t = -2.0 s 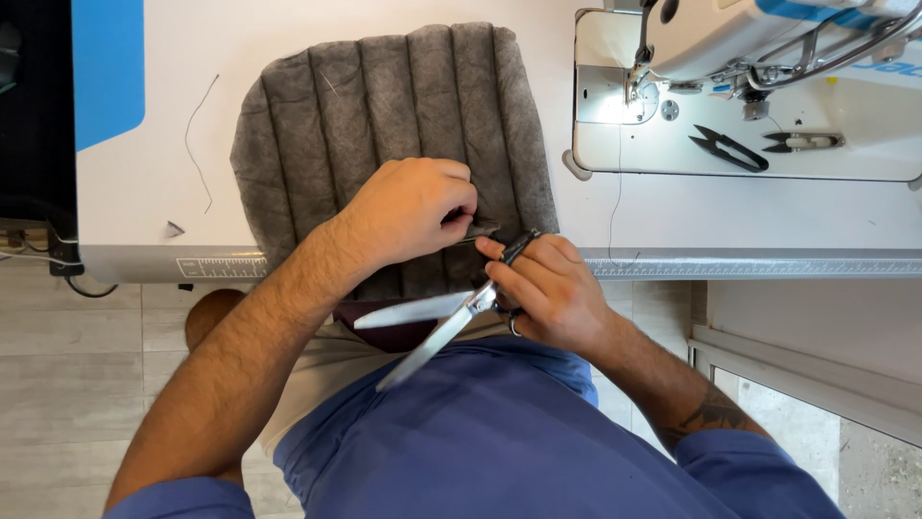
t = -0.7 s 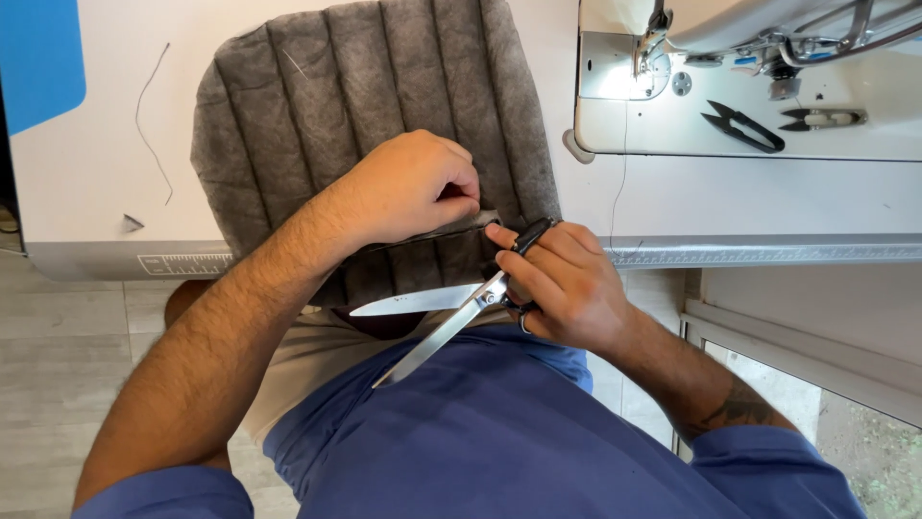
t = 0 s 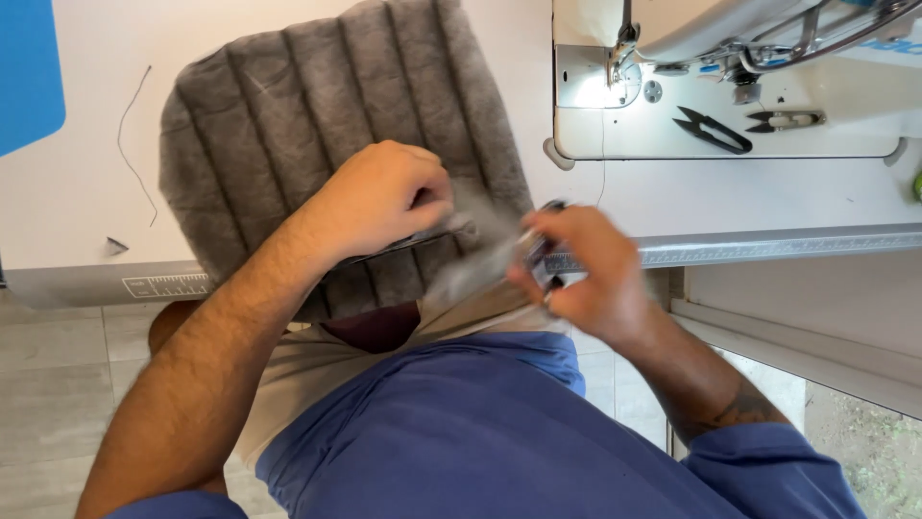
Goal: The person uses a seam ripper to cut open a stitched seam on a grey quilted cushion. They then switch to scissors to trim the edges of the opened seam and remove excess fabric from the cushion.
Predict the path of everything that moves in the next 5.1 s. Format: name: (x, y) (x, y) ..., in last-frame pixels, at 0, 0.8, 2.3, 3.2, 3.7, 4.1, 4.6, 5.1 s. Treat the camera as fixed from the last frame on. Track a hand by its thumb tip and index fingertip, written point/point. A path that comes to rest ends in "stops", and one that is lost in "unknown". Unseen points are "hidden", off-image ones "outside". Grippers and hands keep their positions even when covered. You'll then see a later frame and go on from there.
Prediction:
grey quilted cushion: (346, 161) (324, 159) (326, 188) (326, 183) (329, 193) (329, 194) (327, 202) (323, 205)
large tailor's scissors: (507, 259) (547, 105) stops
black thread snips: (715, 131) (710, 130) (474, 215) (464, 257) (458, 282) (442, 301) (440, 295) (435, 256)
left hand: (449, 204)/(437, 206) (429, 194)/(420, 208) (434, 191)/(433, 201) (419, 209)/(404, 213) (400, 236)/(384, 240) (395, 237)/(384, 251) (397, 223)/(388, 242) (395, 228)/(392, 240)
right hand: (513, 265)/(526, 217) (698, 142)/(717, 108) (463, 210)/(486, 206) (442, 291)/(455, 266) (437, 292)/(450, 264) (420, 305)/(433, 280) (430, 299)/(442, 281) (426, 255)/(446, 242)

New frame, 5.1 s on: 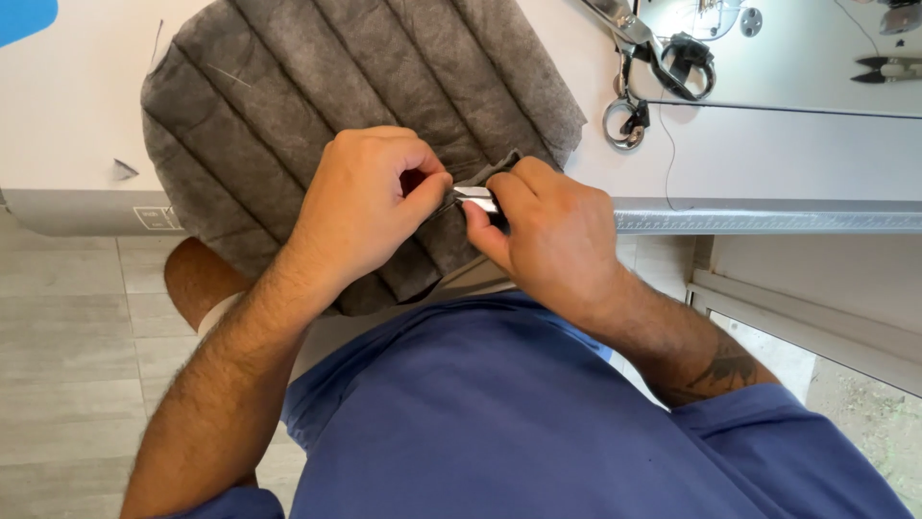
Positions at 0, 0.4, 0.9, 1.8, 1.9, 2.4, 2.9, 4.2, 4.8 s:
grey quilted cushion: (360, 137) (358, 139) (363, 141) (366, 127) (364, 126) (366, 120) (368, 121) (343, 121) (416, 197)
black thread snips: (493, 203) (488, 205) (480, 252) (491, 208) (495, 205) (473, 250) (477, 252) (557, 228) (597, 228)
left hand: (441, 169)/(436, 184) (445, 172)/(434, 187) (444, 162)/(438, 180) (423, 176)/(406, 192) (417, 167)/(408, 185) (421, 164)/(415, 180) (414, 176)/(397, 193) (392, 168)/(377, 173) (365, 194)/(391, 157)
right hand: (473, 204)/(496, 189) (463, 199)/(490, 187) (465, 256)/(480, 231) (474, 213)/(494, 194) (477, 208)/(499, 190) (452, 253)/(473, 235) (454, 254)/(476, 238) (528, 236)/(541, 211) (576, 237)/(579, 212)

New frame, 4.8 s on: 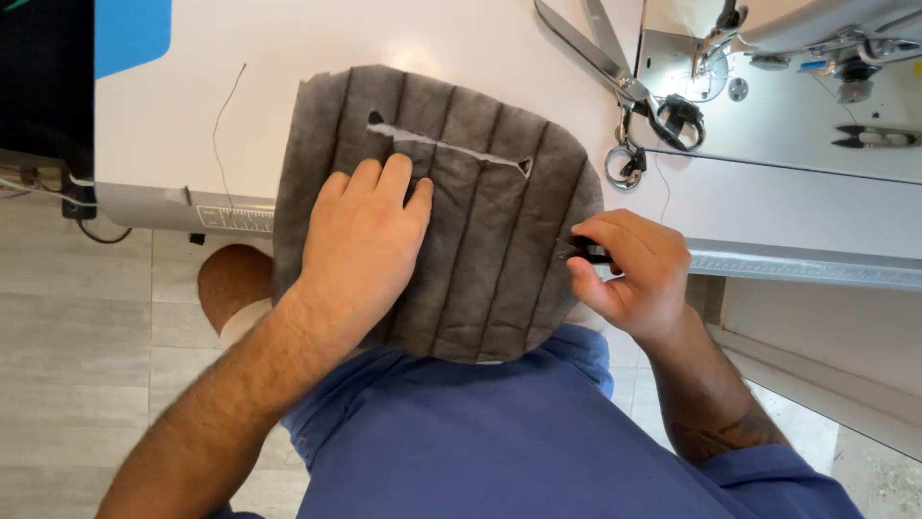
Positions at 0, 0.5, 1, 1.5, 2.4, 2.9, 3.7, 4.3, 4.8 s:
grey quilted cushion: (435, 216) (448, 235) (467, 240) (472, 254) (476, 238) stops
black thread snips: (592, 251) (534, 260) (546, 249) (519, 238) (493, 233) (485, 233) (486, 235) (437, 249) (440, 248)
left hand: (391, 210)/(417, 180) (491, 170)/(483, 183) (477, 152)/(488, 150) (480, 153)/(490, 152) (454, 146)/(464, 146) (439, 173)/(433, 161) (419, 175)/(411, 161) (403, 161)/(409, 154) (397, 194)/(395, 167)
right hand: (573, 256)/(577, 237) (513, 263)/(527, 248) (523, 250)/(532, 234) (499, 238)/(518, 225) (477, 235)/(504, 225) (468, 230)/(494, 220) (469, 233)/(490, 220) (422, 252)/(447, 238) (423, 251)/(448, 237)

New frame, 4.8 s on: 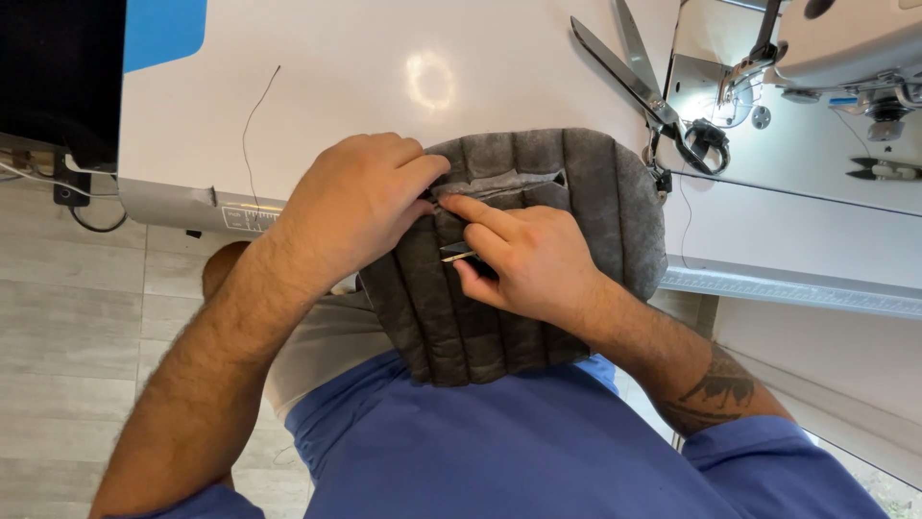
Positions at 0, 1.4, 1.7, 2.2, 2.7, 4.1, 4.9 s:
grey quilted cushion: (504, 254) (470, 256) (470, 256) (472, 264) (474, 242) (454, 218) (452, 219)
large tailor's scissors: (663, 112) (663, 112) (663, 112) (664, 124) (675, 168) (512, 274) (513, 273)
black thread snips: (475, 258) (814, 152) (821, 171) stops
left hand: (430, 201)/(432, 174) (502, 172)/(491, 165) (498, 173)/(486, 172) (474, 216)/(471, 190) (473, 131)/(460, 135) (515, 115)/(502, 118) (511, 115)/(509, 138)
right hand: (456, 260)/(481, 247) (791, 149)/(823, 132) (686, 180)/(708, 156) (673, 187)/(697, 148) (689, 250)/(682, 204) (526, 261)/(516, 240) (528, 260)/(519, 239)

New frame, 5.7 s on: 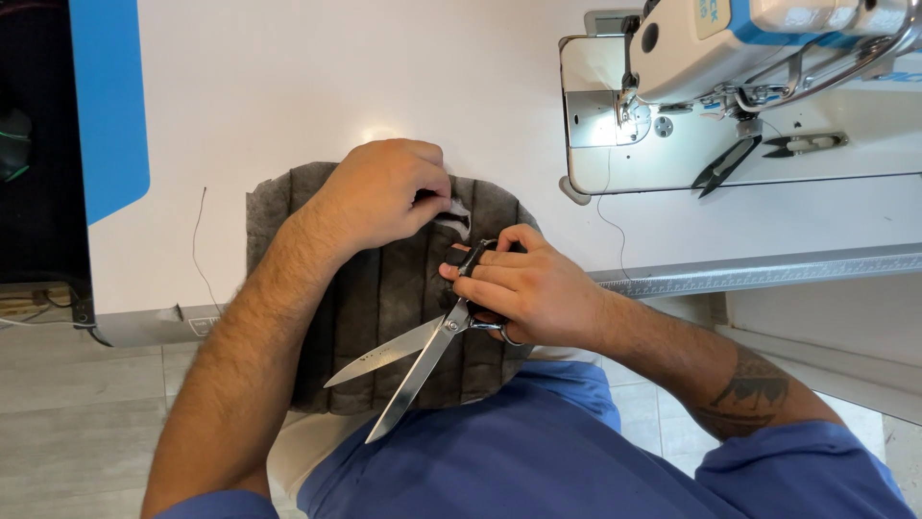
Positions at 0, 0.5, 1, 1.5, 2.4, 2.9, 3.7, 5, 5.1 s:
grey quilted cushion: (396, 285) (437, 290) (432, 293) (442, 297) (448, 295) (451, 297) (458, 293) (439, 286) (440, 287)
large tailor's scissors: (454, 321) (568, 243) (581, 217) (578, 226) (573, 232) (569, 225) (565, 221) (554, 215) (554, 215)
left hand: (449, 202)/(438, 202) (439, 194)/(430, 202) (443, 197)/(430, 213) (447, 202)/(440, 216) (452, 212)/(443, 220) (455, 220)/(442, 220) (459, 217)/(439, 214) (420, 236)/(417, 219) (421, 239)/(417, 225)
right hand: (474, 304)/(457, 285) (583, 262)/(583, 231) (606, 214)/(621, 195) (590, 233)/(614, 202) (590, 238)/(604, 206) (591, 219)/(599, 199) (587, 216)/(598, 194) (576, 208)/(584, 190) (574, 207)/(583, 189)

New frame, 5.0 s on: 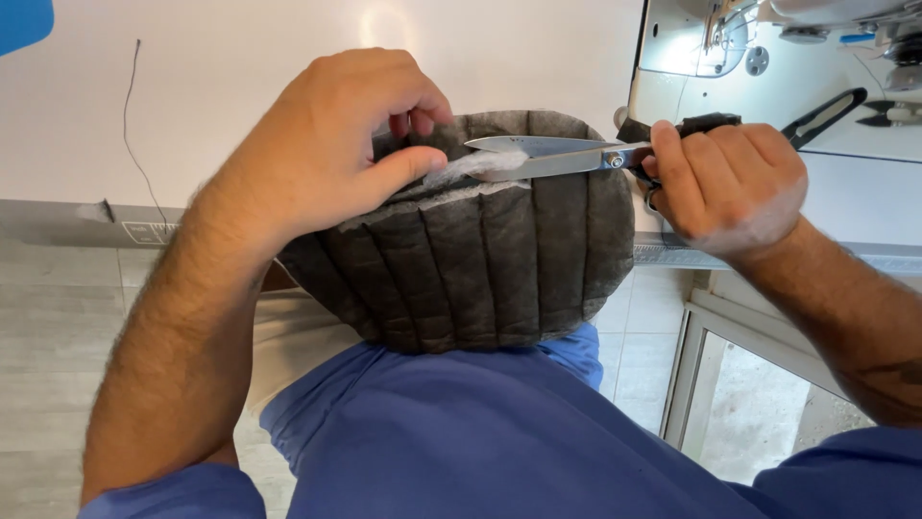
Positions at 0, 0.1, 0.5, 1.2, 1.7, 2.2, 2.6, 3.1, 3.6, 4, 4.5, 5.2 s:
large tailor's scissors: (614, 159) (614, 158) (614, 153) (618, 146) (623, 143) (604, 135) (597, 143) (597, 148) (600, 139) (596, 143) (600, 144) (593, 147)
left hand: (442, 161)/(441, 137) (442, 165)/(439, 146) (421, 131)/(442, 142) (454, 141)/(438, 140) (450, 140)/(437, 142) (456, 142)/(449, 135) (454, 142)/(450, 133) (399, 149)/(416, 154) (423, 161)/(417, 161) (421, 147)/(410, 161) (424, 142)/(415, 150) (419, 149)/(409, 152)
right hand: (643, 154)/(654, 132) (641, 152)/(653, 130) (642, 149)/(656, 125) (648, 143)/(663, 120) (649, 142)/(674, 111) (640, 127)/(662, 98) (626, 132)/(649, 105) (627, 135)/(645, 112) (622, 133)/(647, 104) (634, 133)/(643, 106) (635, 132)/(646, 110) (621, 132)/(645, 115)

